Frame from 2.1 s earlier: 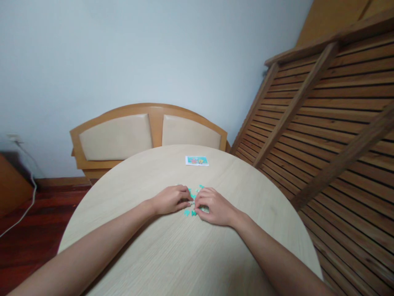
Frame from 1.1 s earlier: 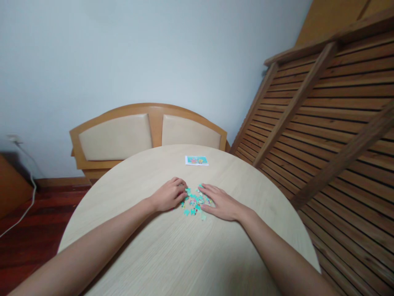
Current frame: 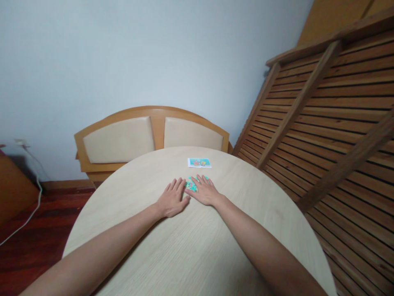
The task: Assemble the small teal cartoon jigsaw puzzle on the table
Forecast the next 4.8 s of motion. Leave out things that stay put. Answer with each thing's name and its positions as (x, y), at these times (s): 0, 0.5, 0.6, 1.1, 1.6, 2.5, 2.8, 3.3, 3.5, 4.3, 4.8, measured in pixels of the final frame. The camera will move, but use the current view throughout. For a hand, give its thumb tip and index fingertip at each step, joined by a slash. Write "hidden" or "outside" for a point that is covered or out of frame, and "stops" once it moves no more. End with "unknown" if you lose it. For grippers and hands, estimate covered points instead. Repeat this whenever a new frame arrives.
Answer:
left hand: (190, 195)/(185, 182) (200, 186)/(191, 174) (200, 180)/(191, 171) (187, 166)/(191, 163) (194, 188)/(190, 177) (197, 201)/(198, 194) (194, 198)/(196, 191) (188, 191)/(190, 191) (186, 190)/(189, 191) (193, 198)/(195, 201) (194, 206)/(199, 202)
right hand: (186, 190)/(192, 177) (204, 211)/(209, 186) (199, 204)/(206, 182) (192, 188)/(199, 173) (197, 199)/(202, 181) (209, 204)/(204, 200) (207, 209)/(202, 205) (208, 213)/(199, 211) (206, 213)/(197, 210) (205, 210)/(197, 205) (203, 210)/(195, 201)

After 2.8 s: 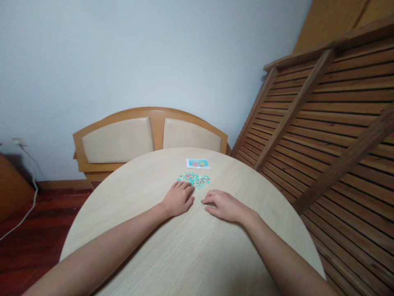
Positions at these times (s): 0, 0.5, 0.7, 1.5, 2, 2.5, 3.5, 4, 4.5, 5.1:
yellow patterned jigsaw piece: hidden hidden hidden (193, 196) (194, 198) (196, 201) stops
left hand: (193, 198)/(195, 191) (187, 191)/(188, 191) (185, 190)/(188, 191) (191, 197)/(193, 200) (192, 205)/(198, 202) (194, 204)/(198, 204) (193, 199)/(197, 201) (195, 200)/(198, 203) (196, 201)/(198, 203) (191, 192)/(193, 192)
right hand: (205, 209)/(201, 205) (206, 212)/(198, 210) (205, 212)/(195, 209) (203, 209)/(195, 205) (201, 209)/(194, 200) (204, 209)/(200, 211) (202, 209)/(201, 206) (199, 208)/(200, 205) (198, 208)/(200, 206) (199, 208)/(200, 209)

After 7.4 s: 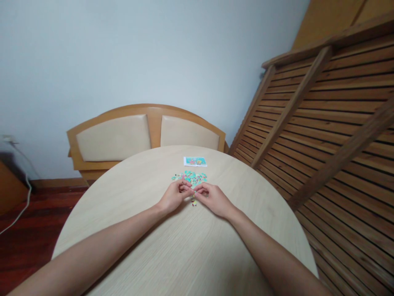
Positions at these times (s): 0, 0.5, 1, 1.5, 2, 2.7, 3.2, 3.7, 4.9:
yellow-green jigsaw piece: (194, 192) (197, 194) (197, 199) stops
left hand: (196, 191)/(191, 187) (191, 207)/(194, 203) (188, 218)/(197, 206) (190, 219)/(201, 206) (191, 219)/(201, 205) (189, 204)/(194, 196) (182, 191)/(184, 184) (186, 191)/(188, 183) (184, 195)/(187, 195)
right hand: (194, 194)/(192, 192) (199, 195)/(196, 193) (199, 198)/(197, 198) (200, 198)/(198, 200) (204, 198)/(200, 199) (202, 198)/(197, 196) (200, 196)/(198, 184) (202, 192)/(200, 183) (195, 203)/(186, 196)

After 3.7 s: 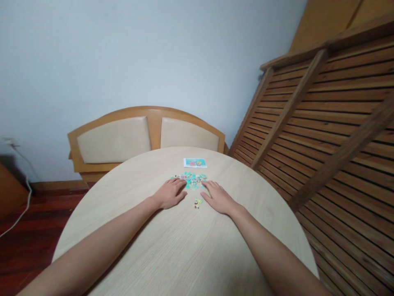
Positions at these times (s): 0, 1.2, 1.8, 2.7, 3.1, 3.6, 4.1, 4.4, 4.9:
teal jigsaw piece: hidden (186, 197) (192, 199) (201, 202) stops
left hand: (186, 193)/(188, 185) (184, 196)/(186, 197) (193, 219)/(198, 220) (189, 208)/(195, 209) (188, 210)/(198, 207) stops
right hand: (202, 193)/(200, 184) (194, 204)/(186, 197) (196, 205)/(184, 197) (203, 202)/(202, 199) (201, 205)/(199, 201) stops

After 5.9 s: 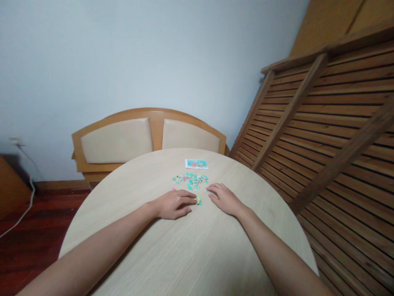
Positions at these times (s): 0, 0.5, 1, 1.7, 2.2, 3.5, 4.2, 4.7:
teal jigsaw piece: (174, 179) (173, 179) (167, 180) (163, 183) (180, 186) (204, 200) stops
left hand: (190, 211)/(199, 205) (173, 184)/(175, 180) (165, 182)/(167, 183) (163, 185)/(159, 185) (181, 185)/(178, 187) (194, 207)/(200, 206) stops
right hand: (210, 194)/(205, 190) (210, 195)/(205, 190) (210, 195)/(205, 191) (210, 195)/(205, 191) (209, 195)/(205, 190) (206, 199)/(200, 200) stops

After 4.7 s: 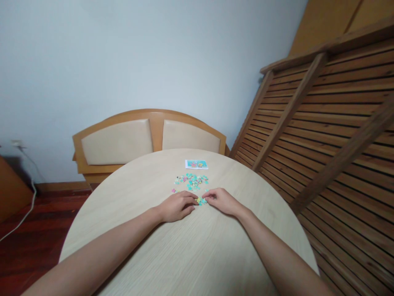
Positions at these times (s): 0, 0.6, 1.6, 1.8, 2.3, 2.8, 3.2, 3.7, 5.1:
dark-patterned jigsaw piece: hidden hidden (178, 178) (178, 178) (178, 178) (178, 178) (179, 177) (168, 181) (178, 198)
left hand: (194, 209)/(200, 207) (194, 209)/(201, 207) (194, 208)/(200, 207) (194, 208)/(200, 207) (194, 208)/(201, 207) (180, 191)/(182, 187) (181, 189)/(181, 179) (166, 183)/(168, 184) (179, 201)/(176, 201)

